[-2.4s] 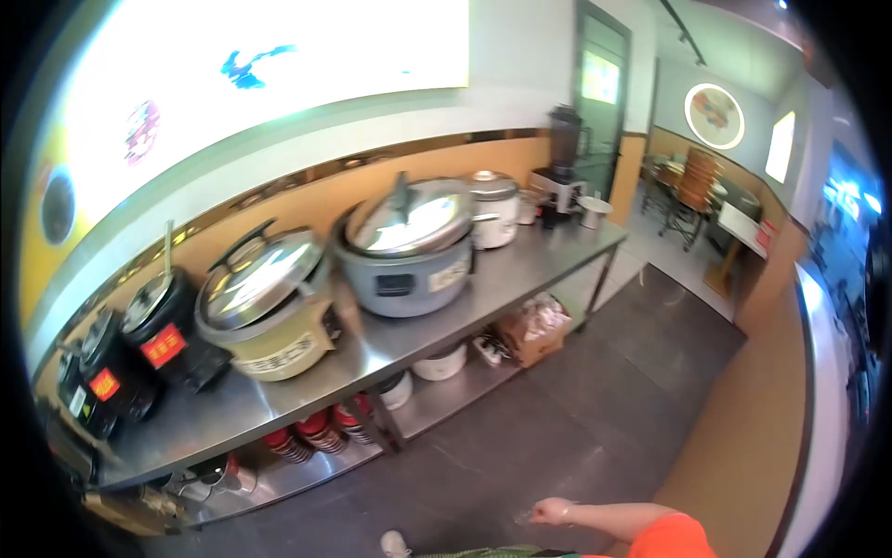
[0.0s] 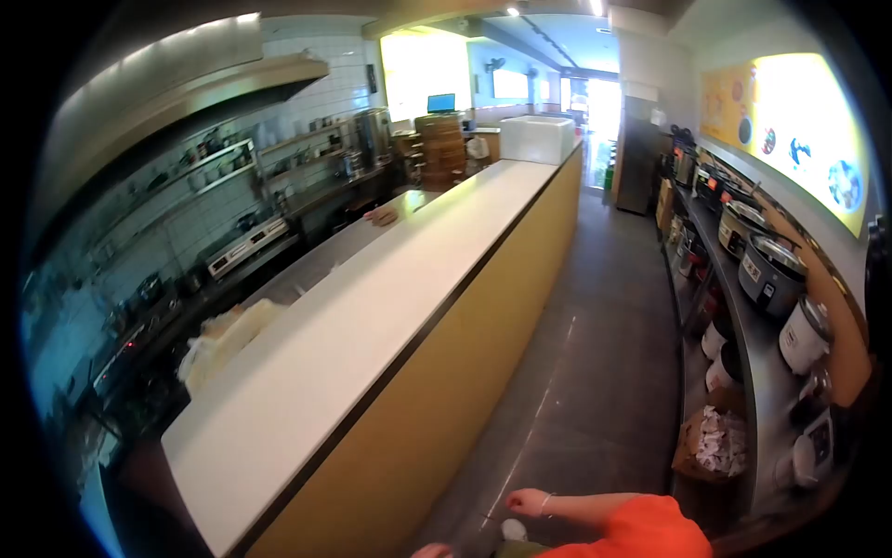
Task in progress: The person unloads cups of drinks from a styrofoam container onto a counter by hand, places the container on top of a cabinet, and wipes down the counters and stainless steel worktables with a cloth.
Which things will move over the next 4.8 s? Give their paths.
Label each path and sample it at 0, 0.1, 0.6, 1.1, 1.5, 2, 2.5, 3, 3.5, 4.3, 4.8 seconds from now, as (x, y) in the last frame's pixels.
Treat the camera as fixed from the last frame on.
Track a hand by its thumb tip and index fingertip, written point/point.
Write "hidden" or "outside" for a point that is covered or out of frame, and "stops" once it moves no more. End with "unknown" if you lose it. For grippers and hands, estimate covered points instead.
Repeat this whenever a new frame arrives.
left hand: (456, 550)/(456, 543) (505, 460)/(506, 450) (560, 201)/(559, 191) (564, 140)/(559, 129) (563, 128)/(558, 124) (564, 127)/(559, 128) (558, 121)/(554, 125) (558, 138)/(548, 137) (553, 148)/(548, 149) (571, 107)/(566, 105) (558, 166)/(557, 167)
right hand: (510, 511)/(507, 507) (540, 469)/(538, 466) (612, 329)/(613, 326) (671, 356)/(674, 358) (632, 194)/(632, 193) (560, 116)/(554, 111) (549, 119)/(539, 112) (561, 116)/(557, 110) (552, 131)/(548, 126) (560, 127)/(559, 121) (570, 161)/(570, 157)

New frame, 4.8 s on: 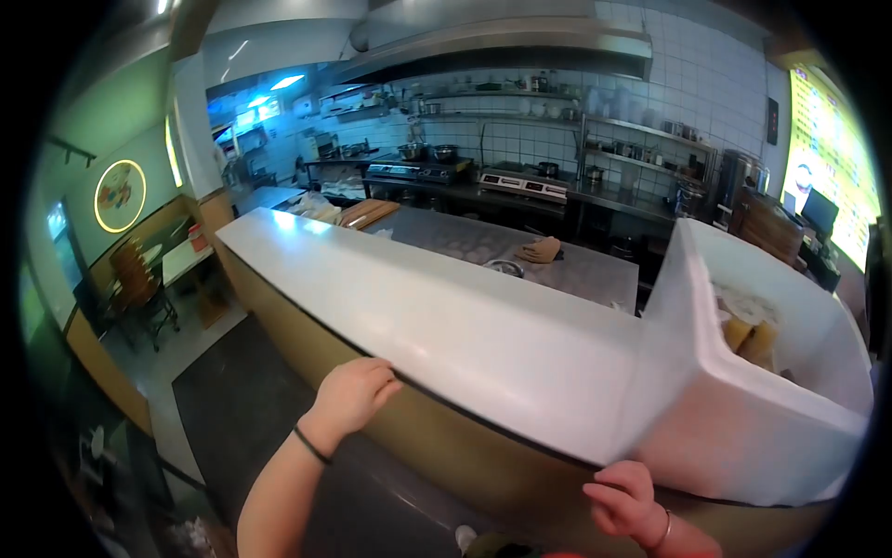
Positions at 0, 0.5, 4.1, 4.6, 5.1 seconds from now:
left hand: (393, 388)/(382, 379) (332, 327)/(320, 296) (457, 188)/(459, 192) unknown
right hand: (601, 496)/(592, 489) (416, 363)/(412, 342) (456, 212)/(461, 216) unknown

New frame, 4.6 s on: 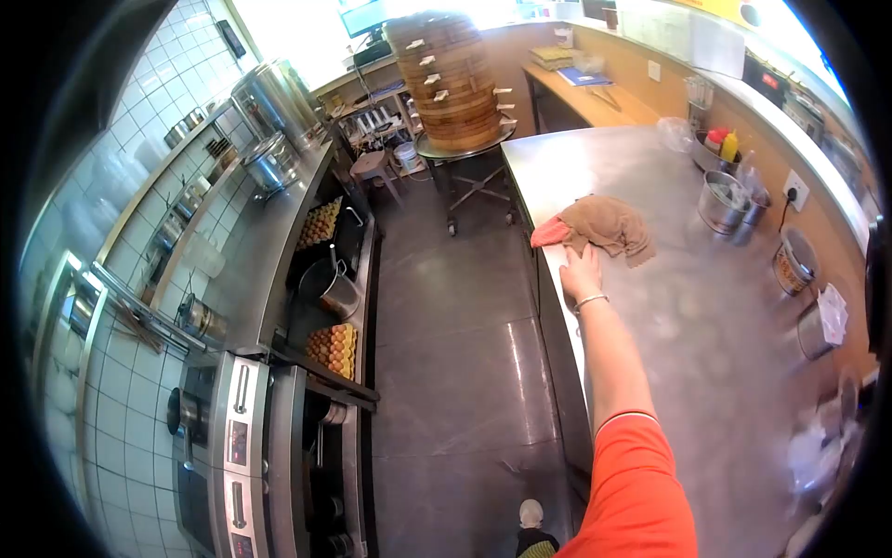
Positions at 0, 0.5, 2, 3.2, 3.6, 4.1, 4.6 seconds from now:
brown cloth: (606, 226) hidden hidden hidden hidden hidden (814, 154)

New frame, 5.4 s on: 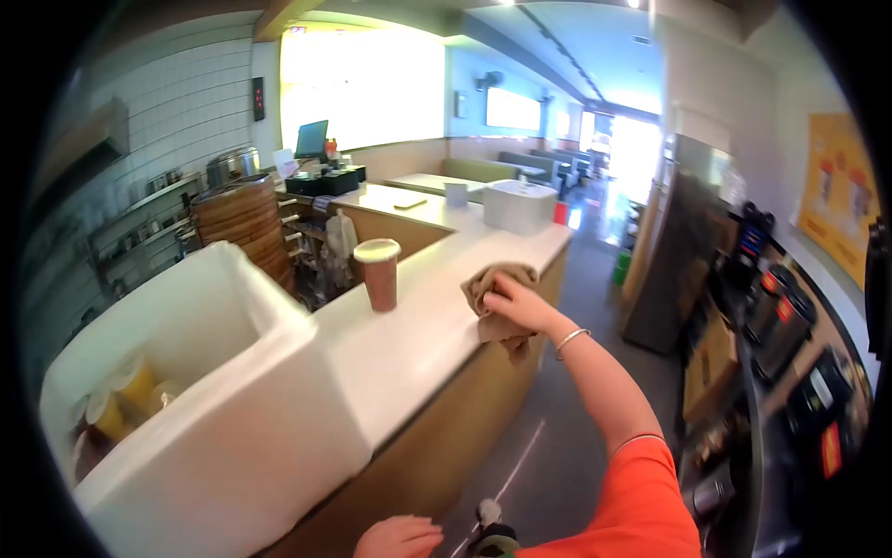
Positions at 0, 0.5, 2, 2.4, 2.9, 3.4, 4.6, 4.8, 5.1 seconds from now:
white styrofoam box: (195, 405) (195, 405) (195, 405) (195, 405) (195, 405) (195, 405) (179, 430) (195, 418) (182, 411)
brown cloth: (499, 300) (480, 236) (527, 246) (528, 262) (531, 293) (355, 542) outside outside outside
cup of dark red drink: (379, 275) (379, 275) (427, 239) (476, 232) stops
cup of dark red drink: hidden hidden hidden hidden hidden (93, 397) hidden (323, 140) (448, 231)
left hand: (428, 552)/(438, 543) (444, 315)/(432, 295) (434, 229)/(415, 209) (482, 220)/(468, 205) (509, 220)/(490, 200) (291, 526)/(253, 478) unknown
right hand: (494, 305)/(489, 297) (462, 230)/(458, 227) (519, 254)/(514, 251) (537, 341)/(521, 338) (546, 289)/(531, 282) (242, 284)/(207, 266) (51, 271)/(81, 234) (328, 125)/(357, 118) (437, 220)/(451, 204)

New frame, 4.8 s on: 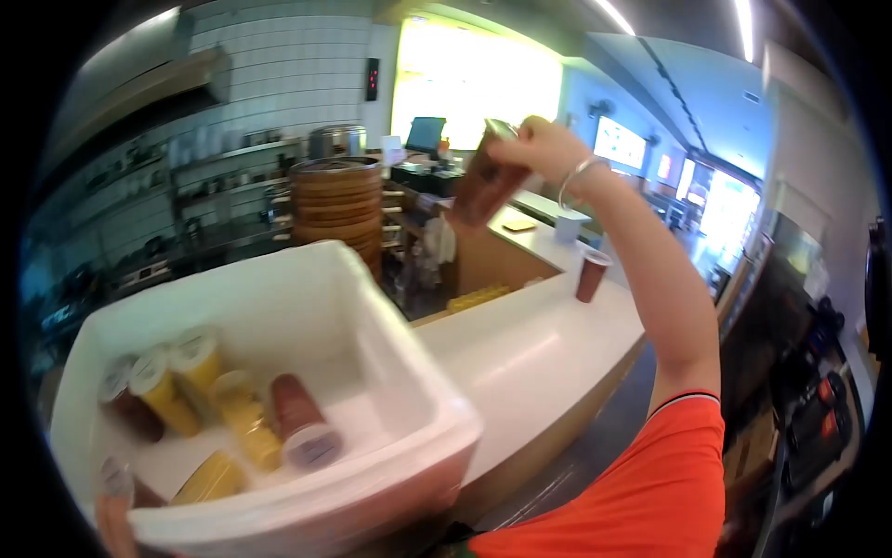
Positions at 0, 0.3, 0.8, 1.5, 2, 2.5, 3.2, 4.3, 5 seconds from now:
white styrofoam box: (265, 405) (297, 371) (211, 414) (200, 419) (222, 424) (256, 404) (172, 418) (208, 408) (172, 426)
cup of dark red drink: (488, 179) (564, 275) (574, 283) stops
cup of dark red drink: (128, 400) (128, 400) (128, 400) (115, 398) (293, 153) (541, 291) hidden (540, 296) (540, 296)
cup of dark red drink: (128, 485) (128, 485) (128, 485) (128, 485) (128, 485) (128, 485) (112, 465) (507, 310) hidden
cup of dark red drink: (302, 421) (302, 421) (302, 421) (302, 421) (302, 421) (302, 421) (302, 421) (302, 421) (289, 396)
left hand: (175, 551)/(121, 496) (170, 552)/(118, 494) (192, 540)/(125, 486) (149, 531)/(121, 492) (167, 553)/(107, 502) (174, 547)/(106, 485) (134, 529)/(89, 470) unknown
right hand: (491, 158)/(518, 154) (554, 260)/(571, 247) (463, 188)/(467, 161) (110, 392)/(121, 359) (358, 47)/(372, 75) (539, 275)/(562, 263) (126, 478)/(107, 448) (499, 306)/(511, 270) (272, 389)/(273, 373)

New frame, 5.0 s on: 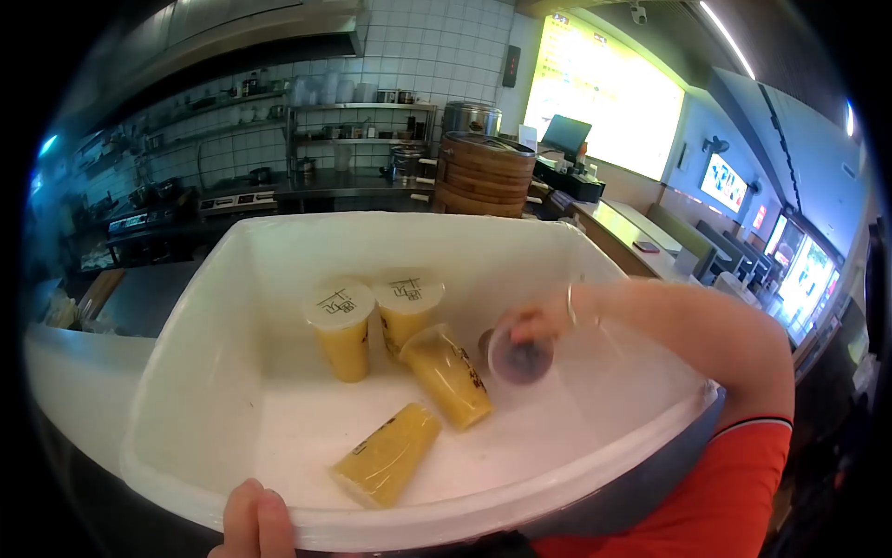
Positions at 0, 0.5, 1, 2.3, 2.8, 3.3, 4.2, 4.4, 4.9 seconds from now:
white styrofoam box: (411, 377) (484, 362) (526, 346) (350, 375) hidden hidden (390, 382) (410, 388) (552, 361)
cup of dark red drink: (516, 352) (531, 308) (693, 335) hidden (654, 310) stops
cup of yellow drink: (447, 375) (447, 375) hidden (474, 375) hidden hidden hidden (700, 331) (700, 331)
cup of yellow drink: (407, 310) (407, 310) (407, 310) (407, 310) (407, 310) (407, 310) (413, 322) (412, 321) (738, 233)
left hand: (349, 550)/(272, 497) (349, 550)/(272, 501) (341, 552)/(285, 501) (349, 553)/(302, 503) unknown
right hand: (519, 343)/(505, 329) (536, 303)/(521, 252) (681, 332)/(689, 302) (440, 371)/(465, 316) unknown

